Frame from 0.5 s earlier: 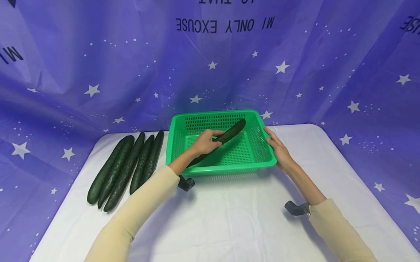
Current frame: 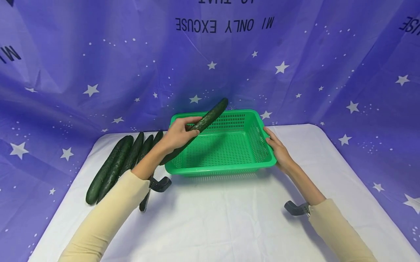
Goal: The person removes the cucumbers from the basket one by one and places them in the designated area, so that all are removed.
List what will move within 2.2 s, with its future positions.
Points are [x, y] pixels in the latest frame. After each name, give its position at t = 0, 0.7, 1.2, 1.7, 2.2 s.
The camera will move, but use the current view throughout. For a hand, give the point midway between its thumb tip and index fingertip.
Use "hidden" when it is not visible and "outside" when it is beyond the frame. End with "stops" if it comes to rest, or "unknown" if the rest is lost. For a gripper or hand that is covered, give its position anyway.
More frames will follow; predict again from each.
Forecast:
dark green cucumber: [195, 131] [127, 143] [99, 157] [92, 168] [94, 172]
left hand: [200, 125] [129, 135] [101, 147] [94, 157] [97, 162]

